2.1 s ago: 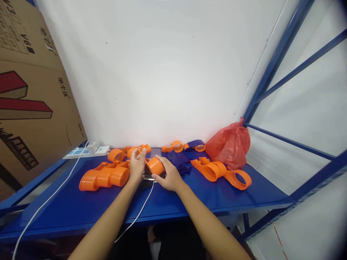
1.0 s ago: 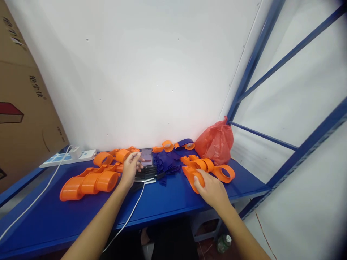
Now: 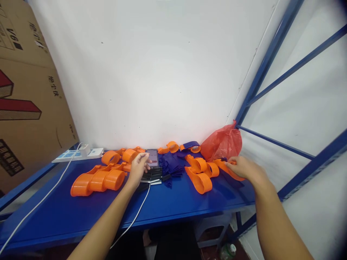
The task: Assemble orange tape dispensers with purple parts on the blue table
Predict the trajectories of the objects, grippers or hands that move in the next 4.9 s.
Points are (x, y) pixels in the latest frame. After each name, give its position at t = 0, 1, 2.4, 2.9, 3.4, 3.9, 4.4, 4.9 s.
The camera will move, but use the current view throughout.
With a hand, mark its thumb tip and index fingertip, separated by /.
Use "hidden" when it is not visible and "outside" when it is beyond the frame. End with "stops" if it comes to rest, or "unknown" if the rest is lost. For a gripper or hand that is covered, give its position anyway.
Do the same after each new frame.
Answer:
orange tape dispenser body: hidden (146, 173) (154, 175) (148, 174) (142, 173) (145, 175) (153, 175) (154, 180)
purple plastic cover: hidden hidden hidden (154, 154) (172, 150) (173, 157) hidden hidden
small metal cutter blade: hidden (147, 151) (154, 151) (148, 149) (143, 147) (146, 148) (154, 152) (155, 156)

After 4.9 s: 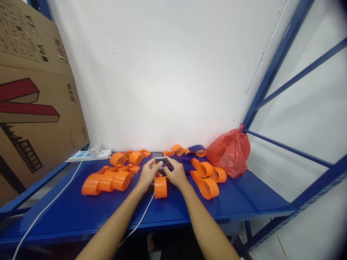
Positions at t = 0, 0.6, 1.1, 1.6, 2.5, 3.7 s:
orange tape dispenser body: (160, 183) (159, 185) (156, 186) (158, 183) (152, 183) (158, 186)

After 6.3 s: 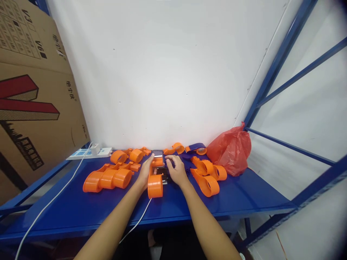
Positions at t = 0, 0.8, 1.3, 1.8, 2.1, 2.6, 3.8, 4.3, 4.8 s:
orange tape dispenser body: (156, 181) (161, 181) (159, 180) (145, 173) (141, 172) (152, 173) (198, 202) (197, 188) (199, 188)
small metal cutter blade: (158, 156) (163, 156) (163, 155) (169, 155) hidden hidden hidden hidden hidden
left hand: (154, 153)/(158, 163) (164, 161)/(163, 157) (162, 159)/(159, 156) (140, 153)/(141, 156) (137, 153)/(141, 154) (144, 153)/(143, 158) (146, 152)/(148, 154) (148, 153)/(150, 155) (149, 153)/(150, 155)
right hand: (167, 160)/(164, 159) (168, 157)/(167, 157) (169, 156)/(168, 157) (174, 156)/(173, 158) (160, 176)/(160, 177) (160, 173)/(156, 163) (199, 196)/(198, 189) (195, 182)/(199, 186) (199, 153)/(201, 153)

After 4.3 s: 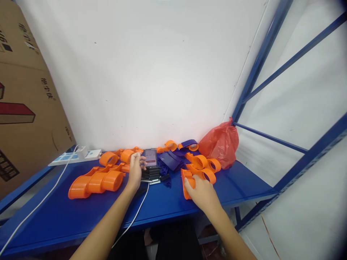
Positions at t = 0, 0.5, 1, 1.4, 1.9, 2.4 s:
orange tape dispenser with purple cover: (189, 145) (189, 145) (188, 145) (192, 145) (167, 142) (146, 167)
left hand: (139, 153)/(141, 154) (140, 152)/(142, 155) (146, 154)/(147, 157) (148, 155)/(149, 159) (149, 154)/(149, 151) (140, 152)/(141, 154)
right hand: (188, 179)/(191, 182) (191, 149)/(193, 150) (191, 148)/(193, 142) (199, 142)/(198, 140) (178, 141)/(176, 142) (152, 160)/(150, 160)

